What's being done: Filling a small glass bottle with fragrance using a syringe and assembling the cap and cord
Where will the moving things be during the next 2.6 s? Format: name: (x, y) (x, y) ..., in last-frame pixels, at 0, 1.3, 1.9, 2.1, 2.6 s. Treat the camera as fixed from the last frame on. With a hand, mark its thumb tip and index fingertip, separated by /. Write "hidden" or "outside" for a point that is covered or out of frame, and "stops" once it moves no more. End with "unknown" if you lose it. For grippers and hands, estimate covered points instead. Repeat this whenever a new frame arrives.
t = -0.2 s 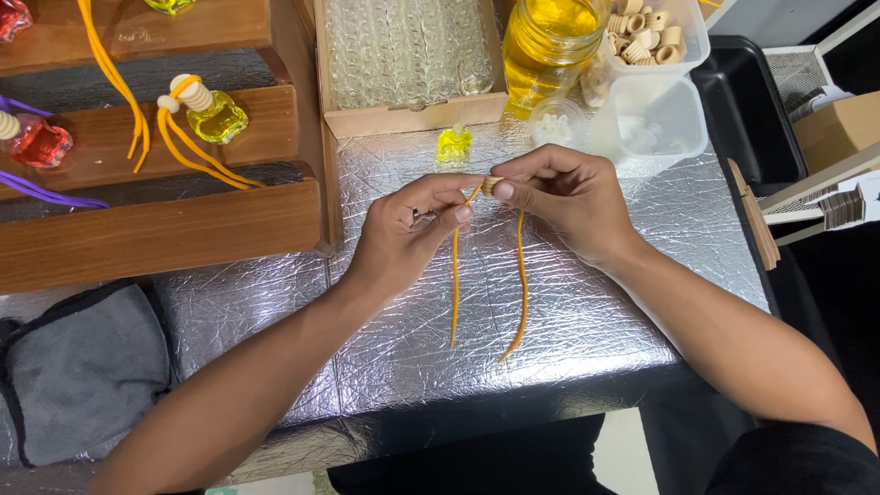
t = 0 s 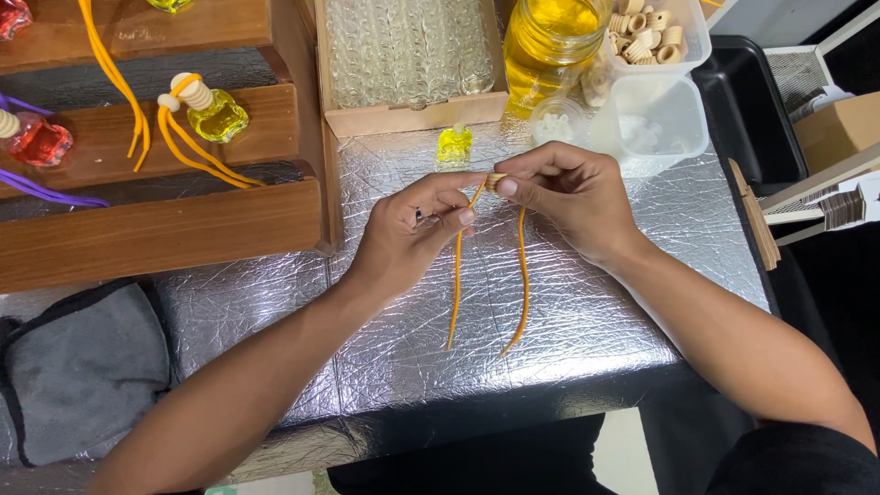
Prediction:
wooden cap with orange cord: (494, 183) (497, 182) (521, 154) (521, 155) (497, 178)
left hand: (469, 215)/(480, 179) (492, 248)/(511, 263) (506, 328)/(509, 328) (507, 338)/(508, 339) (475, 222)/(494, 201)
right hand: (499, 188)/(501, 166) (503, 188)/(505, 165) (529, 157)/(533, 137) (527, 157)/(532, 137) (502, 182)/(504, 159)

